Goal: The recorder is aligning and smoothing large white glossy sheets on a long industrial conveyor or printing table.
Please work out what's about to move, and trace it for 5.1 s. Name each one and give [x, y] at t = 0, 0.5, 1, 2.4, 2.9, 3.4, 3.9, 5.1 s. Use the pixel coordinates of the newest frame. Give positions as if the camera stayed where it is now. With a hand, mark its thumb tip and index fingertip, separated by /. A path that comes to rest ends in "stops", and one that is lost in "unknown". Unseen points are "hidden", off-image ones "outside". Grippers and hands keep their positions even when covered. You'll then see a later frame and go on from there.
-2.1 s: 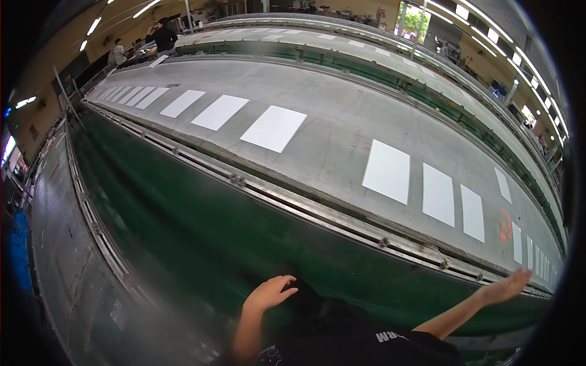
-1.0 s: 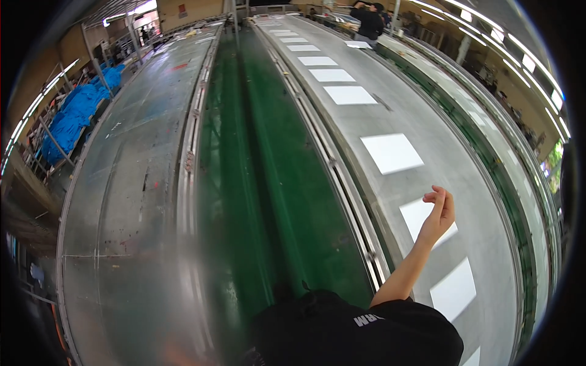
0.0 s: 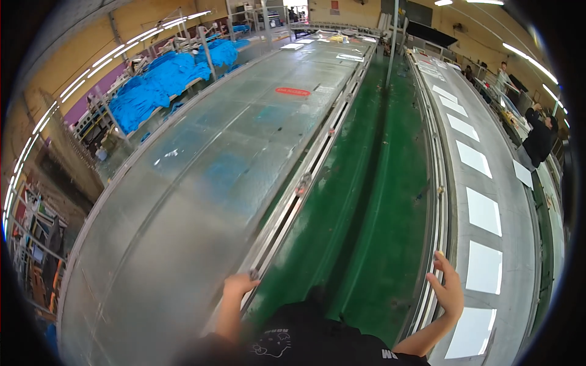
left hand: [260, 284]/[248, 280] [378, 157]/[373, 152] [379, 133]/[374, 132] [377, 128]/[372, 129] [378, 129]/[373, 129] [377, 129]/[372, 130] [350, 128]/[343, 128] [364, 98]/[359, 99]
right hand: [430, 275]/[439, 251] [461, 176]/[468, 171] [452, 133]/[457, 129] [444, 125]/[450, 123] unknown

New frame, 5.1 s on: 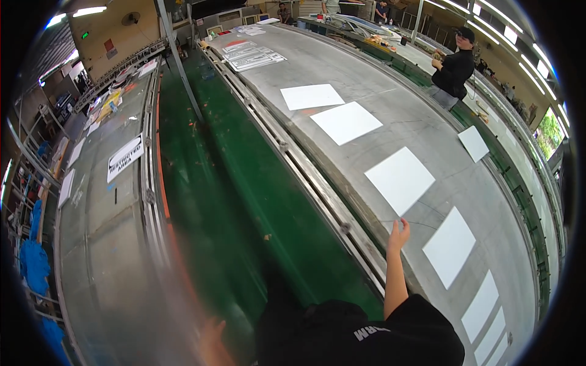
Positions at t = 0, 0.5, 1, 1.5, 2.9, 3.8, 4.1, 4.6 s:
white glossy sheet: [311, 96] [311, 96] [311, 96] [311, 96] [313, 105] [315, 108] [309, 102] [269, 71]
left hand: [226, 323]/[214, 318] [208, 196]/[200, 190] [291, 129]/[290, 126] [294, 111]/[297, 110] [308, 97]/[303, 87] [297, 101]/[293, 95] [291, 91]/[291, 90] [273, 81]/[277, 82]
right hand: [398, 221]/[404, 219] [356, 196]/[351, 199] [374, 201]/[370, 201] [344, 196]/[343, 199] [317, 169]/[317, 173] stops

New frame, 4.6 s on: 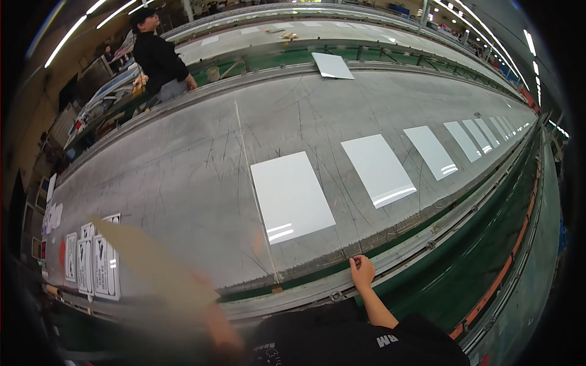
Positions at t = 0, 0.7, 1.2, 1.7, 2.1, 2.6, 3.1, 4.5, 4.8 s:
white glossy sheet: [156, 270] [290, 192] [291, 197] [286, 195] [308, 207] [374, 171] [370, 174] [434, 158] [425, 156]
left hand: [180, 274]/[184, 268] [263, 206]/[259, 210] [280, 209]/[265, 218] [266, 201]/[262, 205] [288, 232]/[283, 228] [364, 185]/[347, 182] [362, 178]/[350, 189] [434, 160]/[419, 158] [423, 155]/[410, 156]
right hand: [351, 261]/[356, 261] [325, 186]/[324, 185] [316, 198]/[329, 196] [319, 193]/[324, 201] [353, 217]/[355, 211] [399, 174]/[406, 169] [390, 173]/[396, 171] [452, 156]/[452, 156] [438, 151]/[441, 150]

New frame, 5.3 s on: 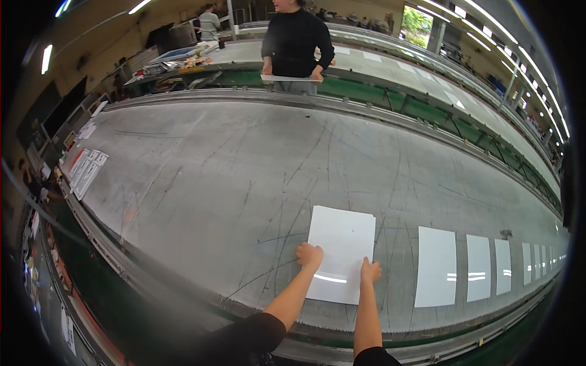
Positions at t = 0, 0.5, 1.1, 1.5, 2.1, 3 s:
white glossy sheet: [340, 254] [343, 247] [328, 315] [330, 364] outside [463, 345]
left hand: [317, 246]/[304, 246] [328, 239]/[324, 231] [290, 319]/[292, 301] outside/[283, 355] outside [453, 342]/[451, 330]
right hand: [365, 258]/[373, 262] [368, 256]/[375, 262] [372, 336]/[370, 332] outside outside [470, 364]/[473, 359]

